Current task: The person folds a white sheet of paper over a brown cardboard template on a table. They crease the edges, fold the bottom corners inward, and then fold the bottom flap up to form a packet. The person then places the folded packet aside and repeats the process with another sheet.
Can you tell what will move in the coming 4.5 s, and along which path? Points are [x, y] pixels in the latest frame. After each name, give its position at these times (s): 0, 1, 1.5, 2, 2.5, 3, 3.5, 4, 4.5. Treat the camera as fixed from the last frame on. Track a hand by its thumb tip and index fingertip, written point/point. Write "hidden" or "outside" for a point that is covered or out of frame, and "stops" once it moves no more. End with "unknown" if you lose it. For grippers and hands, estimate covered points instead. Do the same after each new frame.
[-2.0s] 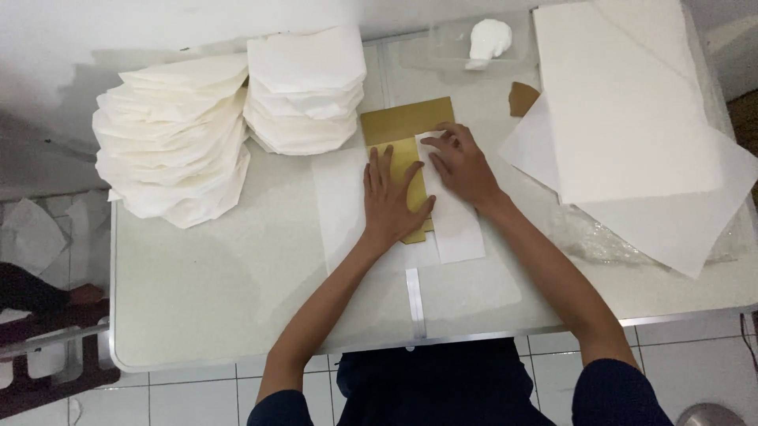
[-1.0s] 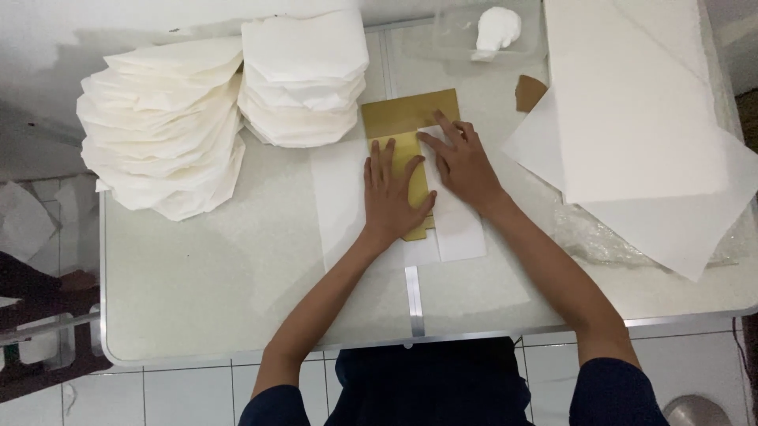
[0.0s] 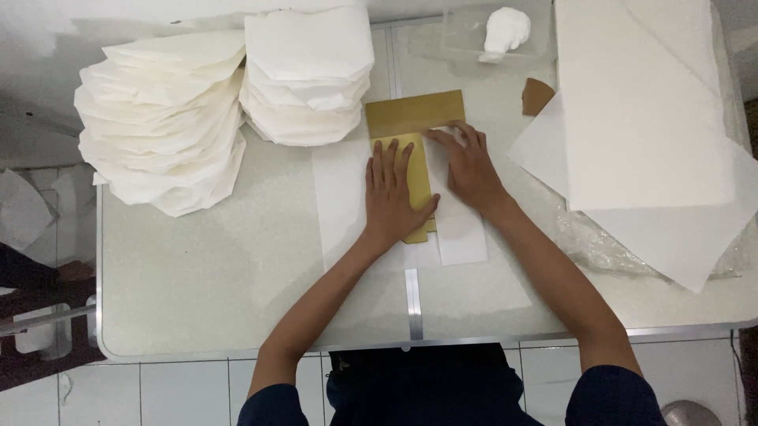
left hand: [439, 197]/[409, 144] [438, 193]/[408, 142] [436, 188]/[404, 141] [438, 190]/[405, 139] [438, 190]/[408, 140] [438, 192]/[410, 141] [438, 191]/[414, 142] [439, 190]/[414, 143] [437, 189]/[431, 151]
right hand: [457, 154]/[428, 136] [456, 147]/[433, 146] [486, 59]/[512, 35] [443, 160]/[439, 151] [449, 168]/[431, 164] [455, 169]/[429, 164] [464, 162]/[434, 174] [458, 171]/[434, 179] [460, 169]/[436, 183]

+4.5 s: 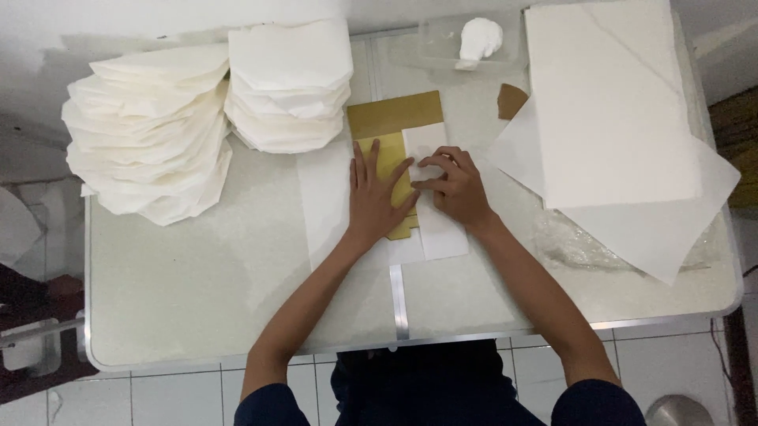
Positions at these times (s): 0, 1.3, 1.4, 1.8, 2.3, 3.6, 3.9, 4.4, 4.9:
left hand: [419, 192]/[411, 157] [389, 180]/[409, 158] [392, 179]/[410, 156] [391, 171]/[410, 149] stops
right hand: [440, 173]/[417, 186] [460, 73]/[488, 42] [457, 68]/[487, 49] [460, 74]/[480, 52] [428, 184]/[416, 176] [442, 176]/[421, 186] [439, 183]/[422, 201] [425, 195]/[414, 207] [431, 185]/[421, 198]

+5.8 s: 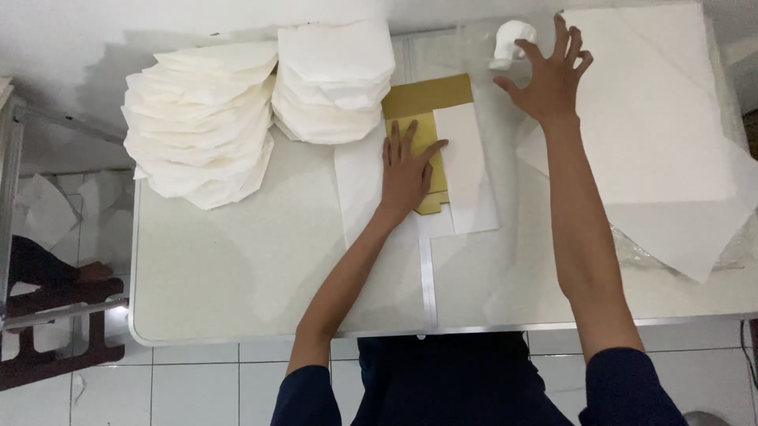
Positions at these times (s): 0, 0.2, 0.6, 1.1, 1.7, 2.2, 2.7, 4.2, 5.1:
white sheet of paper: [422, 176] [423, 176] [421, 178] [420, 177] [420, 177] [422, 167] [422, 158] stops
brown and yellow cardboard template: [431, 138] [430, 139] [430, 139] [427, 138] [427, 137] [427, 128] [425, 123] stops
left hand: [425, 161]/[443, 141] [424, 161]/[444, 141] [426, 163]/[447, 142] [425, 164]/[445, 143] [422, 163]/[441, 142] [422, 152]/[439, 132] [418, 144]/[437, 124] stops
right hand: [496, 78]/[517, 45] [501, 77]/[519, 40] [460, 195]/[446, 182] [467, 198]/[456, 205] [511, 99]/[503, 83] [506, 74]/[510, 46] [463, 181]/[448, 180] [474, 189]/[449, 198] [461, 195]/[453, 216]

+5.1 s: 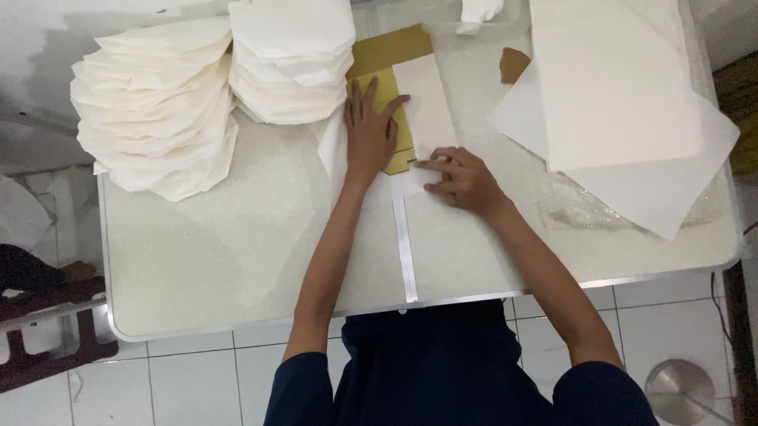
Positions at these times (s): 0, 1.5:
white sheet of paper: [392, 133] [416, 164]
brown and yellow cardboard template: [392, 95] [413, 127]
left hand: [390, 118]/[408, 96] [395, 183]/[367, 136]
right hand: [433, 170]/[426, 191] [447, 137]/[438, 109]

